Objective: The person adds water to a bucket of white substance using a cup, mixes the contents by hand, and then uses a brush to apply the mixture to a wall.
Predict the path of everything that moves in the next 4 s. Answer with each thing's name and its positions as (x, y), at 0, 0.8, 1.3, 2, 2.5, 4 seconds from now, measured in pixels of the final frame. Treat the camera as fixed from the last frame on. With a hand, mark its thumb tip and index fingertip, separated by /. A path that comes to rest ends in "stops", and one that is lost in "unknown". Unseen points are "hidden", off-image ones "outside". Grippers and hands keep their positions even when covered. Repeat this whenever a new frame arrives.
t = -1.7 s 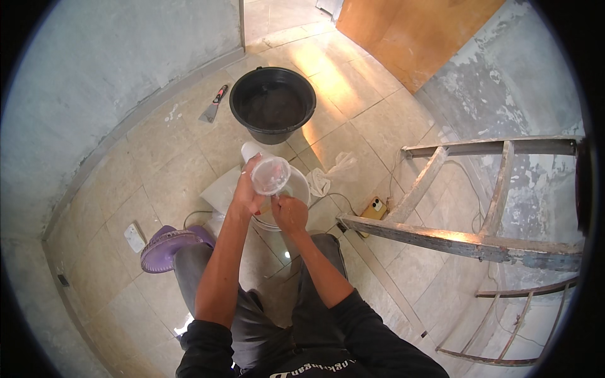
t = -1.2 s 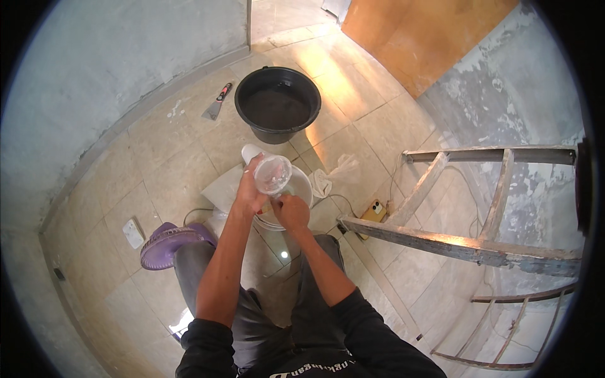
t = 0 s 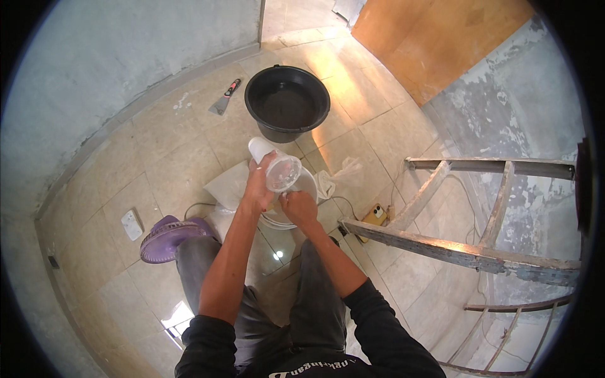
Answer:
clear plastic cup: (276, 165) (275, 166) (276, 166) (277, 167) (277, 169) (315, 143)
left hand: (273, 155)/(273, 153) (270, 153)/(274, 153) (273, 155)/(272, 153) (278, 158)/(271, 152) (270, 155)/(278, 156) (259, 196)/(245, 178)
right hand: (281, 199)/(289, 203) (282, 196)/(286, 197) (281, 195)/(286, 198) (279, 196)/(284, 199) (281, 196)/(284, 201) (335, 143)/(332, 149)

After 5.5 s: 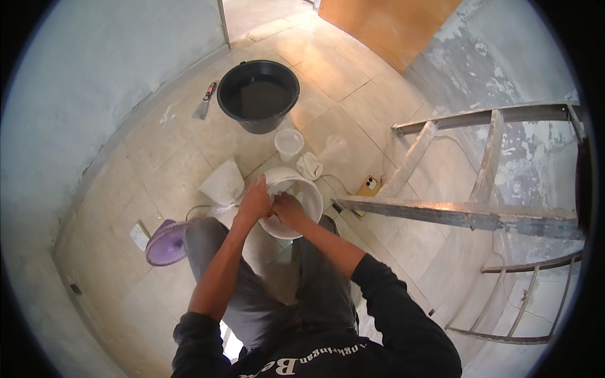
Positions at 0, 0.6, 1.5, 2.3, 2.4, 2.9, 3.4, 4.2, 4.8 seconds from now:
small white bucket: (290, 201) (293, 204) (294, 206) (294, 207) (295, 208) (293, 208) (285, 221) (278, 244) (287, 246)
paintbrush with red-tipped handle: (275, 199) (285, 207) (287, 208) (283, 203) (288, 197) (282, 201) (276, 224) (277, 245) (276, 245)
left hand: (265, 193)/(265, 176) (266, 197)/(272, 174) (269, 200)/(275, 177) (269, 201)/(275, 178) (269, 201)/(275, 179) (268, 203)/(275, 180) (259, 229)/(258, 204) (261, 263)/(245, 246) (272, 267)/(255, 248)
right hand: (278, 212)/(274, 208) (290, 212)/(293, 212) (290, 213)/(294, 212) (281, 204)/(283, 205) (287, 196)/(288, 196) (281, 202)/(283, 204) (277, 226)/(282, 228) (277, 246)/(280, 245) (278, 250)/(273, 244)

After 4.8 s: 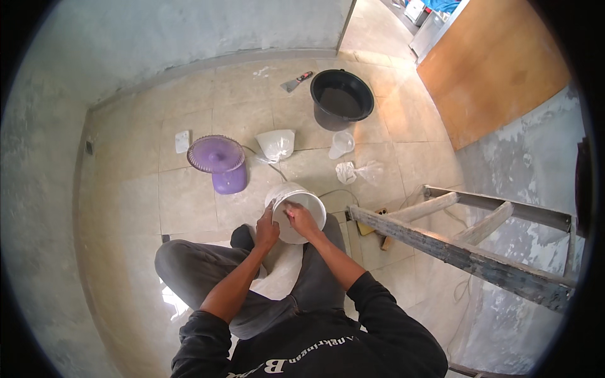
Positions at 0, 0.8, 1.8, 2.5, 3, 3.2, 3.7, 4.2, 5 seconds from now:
small white bucket: (297, 213) (296, 211) (296, 210) (295, 209) (294, 209) (296, 208) (290, 209) (285, 206) (282, 202)
paintbrush with red-tipped handle: (287, 209) (279, 215) (294, 216) (284, 213) (284, 217) (283, 199) (274, 203) (271, 216) (280, 195)
left hand: (274, 222)/(271, 200) (272, 222)/(270, 199) (272, 220)/(268, 198) (272, 219)/(268, 197) (270, 216)/(267, 193) (271, 219)/(269, 197) (267, 219)/(261, 200) (267, 218)/(258, 198) (264, 212)/(256, 196)
right hand: (287, 214)/(285, 208) (281, 216)/(279, 208) (294, 216)/(295, 217) (285, 217)/(286, 217) (285, 220)/(285, 218) (284, 204)/(282, 201) (274, 208)/(276, 206) (276, 216)/(279, 214) (294, 189)/(296, 184)

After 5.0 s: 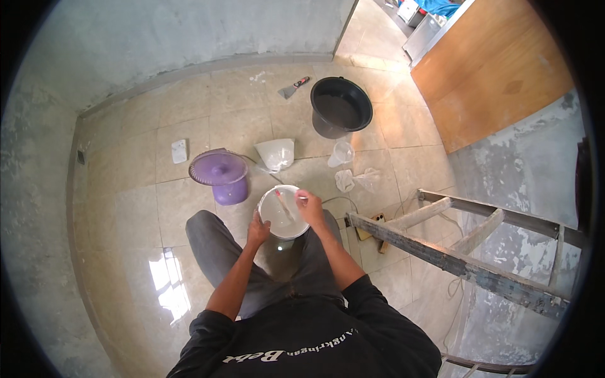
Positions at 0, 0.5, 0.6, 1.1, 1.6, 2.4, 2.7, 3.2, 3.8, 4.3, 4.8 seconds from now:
clear plastic cup: (340, 154) (340, 154) (340, 154) (330, 160) (293, 180) (278, 185) (277, 184) (277, 185) (280, 188) (281, 185) (291, 186)
left hand: (267, 222)/(258, 206) (267, 217)/(255, 211) (264, 217)/(252, 211) (254, 205)/(249, 198) (275, 206)/(272, 193) (271, 208)/(267, 197) (270, 208)/(266, 201) (269, 209)/(265, 205) (270, 209)/(267, 202) (272, 210)/(269, 204) (272, 209)/(265, 197)
right hand: (296, 198)/(298, 193) (347, 158)/(351, 163) (344, 158)/(344, 163) (337, 167)/(331, 170) (305, 184)/(301, 179) (294, 193)/(291, 181) (293, 195)/(290, 182) (292, 198)/(289, 185) (295, 196)/(292, 184) (297, 197)/(295, 185) (301, 192)/(301, 181)

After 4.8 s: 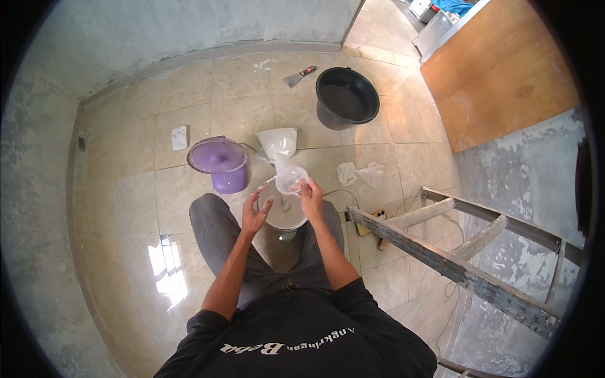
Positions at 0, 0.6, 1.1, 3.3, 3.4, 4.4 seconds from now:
clear plastic cup: (290, 177) (329, 167) stops
left hand: (270, 200)/(262, 187) (264, 215)/(258, 201) (261, 214)/(255, 198) (266, 215)/(264, 195) stops
right hand: (300, 184)/(300, 172) (332, 172)/(330, 171) (317, 184)/(320, 183) (292, 199)/(292, 195) (293, 197)/(293, 191) (285, 202)/(282, 196)

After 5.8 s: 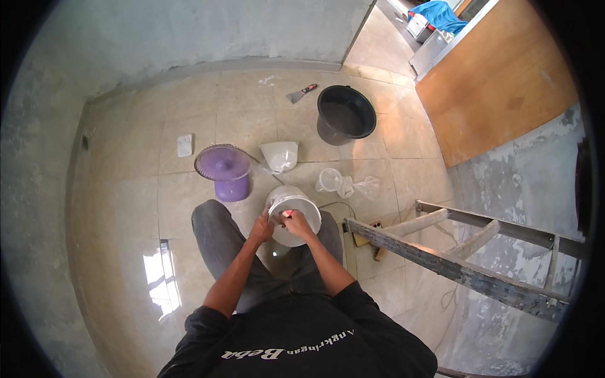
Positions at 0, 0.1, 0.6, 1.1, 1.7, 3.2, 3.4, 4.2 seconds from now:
small white bucket: (293, 216) (295, 216) (295, 216) (292, 213) (289, 206) outside hidden hidden
paintbrush with red-tipped handle: (285, 215) (285, 217) (291, 219) (287, 202) (283, 202) outside outside hidden
left hand: (268, 225)/(269, 202) (270, 225)/(271, 202) (271, 224)/(271, 201) (265, 221)/(265, 196) (262, 223)/(258, 189) outside unknown
right hand: (284, 218)/(282, 220) (284, 219)/(284, 220) (289, 219)/(290, 217) (284, 206)/(288, 203) (284, 206)/(283, 203) outside outside unknown

